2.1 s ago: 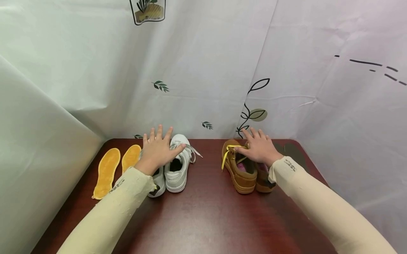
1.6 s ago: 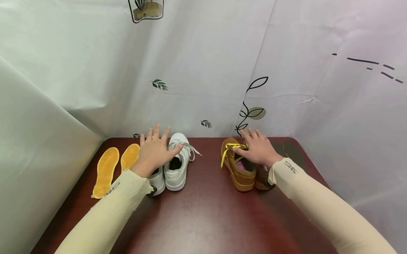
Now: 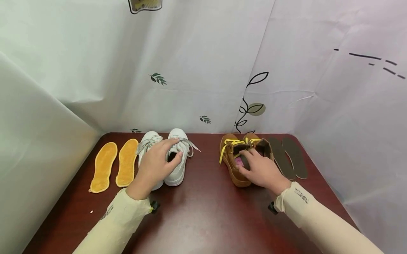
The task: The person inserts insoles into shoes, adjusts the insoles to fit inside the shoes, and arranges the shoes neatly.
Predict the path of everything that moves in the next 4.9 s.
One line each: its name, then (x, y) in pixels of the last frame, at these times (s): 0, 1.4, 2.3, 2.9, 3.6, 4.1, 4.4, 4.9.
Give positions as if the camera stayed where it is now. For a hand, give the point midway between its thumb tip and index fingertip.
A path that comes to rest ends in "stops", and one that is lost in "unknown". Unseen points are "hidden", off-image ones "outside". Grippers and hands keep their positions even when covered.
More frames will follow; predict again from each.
brown shoe with yellow laces: (235, 161) (234, 160) (233, 158) (230, 157) (223, 159) (221, 162) (220, 164) (216, 168)
left hand: (177, 148) (180, 155) (190, 152) (198, 155) (204, 156) (210, 159) (209, 160) (205, 167)
right hand: (237, 161) (240, 178) (237, 177) (235, 177) (227, 183) (223, 188) (220, 190) (215, 198)

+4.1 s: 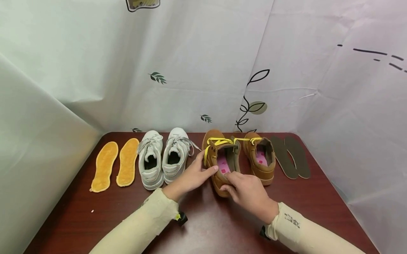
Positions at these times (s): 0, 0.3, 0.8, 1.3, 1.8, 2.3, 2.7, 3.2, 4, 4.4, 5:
brown shoe with yellow laces: (221, 162) (220, 163) (216, 168) (213, 176) (212, 180) stops
left hand: (209, 158) (209, 160) (204, 166) (201, 175) (200, 179) (200, 173) (197, 169) stops
right hand: (222, 188) (220, 190) (214, 198) (210, 206) (207, 209) (206, 210) (207, 210) (207, 204) (259, 153) (277, 146) (296, 151)

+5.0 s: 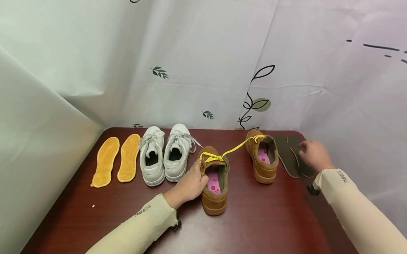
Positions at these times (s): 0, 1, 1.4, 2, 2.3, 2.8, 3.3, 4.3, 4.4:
dark olive insole: (300, 155) (304, 157) (305, 160) (304, 160) (305, 161) (306, 161) (306, 155) (282, 152) (280, 154)
left hand: (199, 167) (199, 168) (199, 168) (199, 168) (200, 167) (199, 167) (201, 167) (207, 161) (206, 162)
right hand: (300, 150) (303, 161) (306, 159) (302, 159) (304, 163) (307, 164) (309, 158) (285, 156) (284, 156)

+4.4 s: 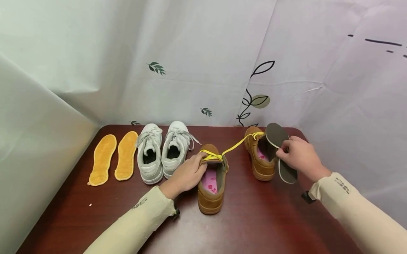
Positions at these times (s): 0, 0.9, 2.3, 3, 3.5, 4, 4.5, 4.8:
dark olive insole: (281, 153) (265, 163) (228, 190) (224, 193) (223, 190) (221, 186) stops
right hand: (283, 154) (266, 165) (227, 191) (217, 192) (224, 193) (218, 187) (222, 195) (221, 192)

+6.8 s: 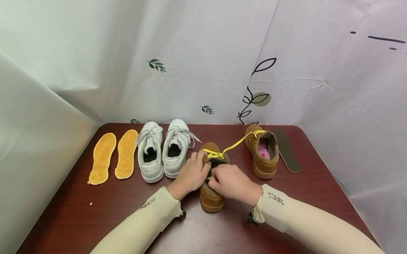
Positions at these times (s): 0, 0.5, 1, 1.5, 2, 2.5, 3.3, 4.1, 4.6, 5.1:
right hand: (213, 185) (212, 182) (213, 184) (207, 183) (213, 188) (214, 192) (217, 180) (209, 190) (213, 196) (216, 199)

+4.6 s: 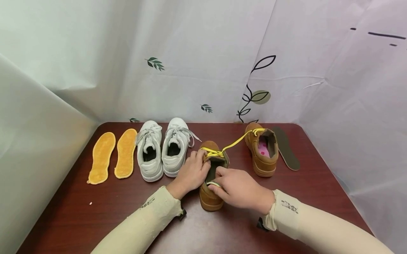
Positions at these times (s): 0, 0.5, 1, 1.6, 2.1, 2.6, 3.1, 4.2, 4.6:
dark olive insole: (214, 174) (215, 175) (217, 184) (221, 190) (220, 184) (218, 185) (216, 185) (216, 177) (215, 176)
right hand: (213, 194) (216, 197) (207, 181) (216, 190) (216, 186) (211, 179) (210, 177) (215, 182) (213, 180)

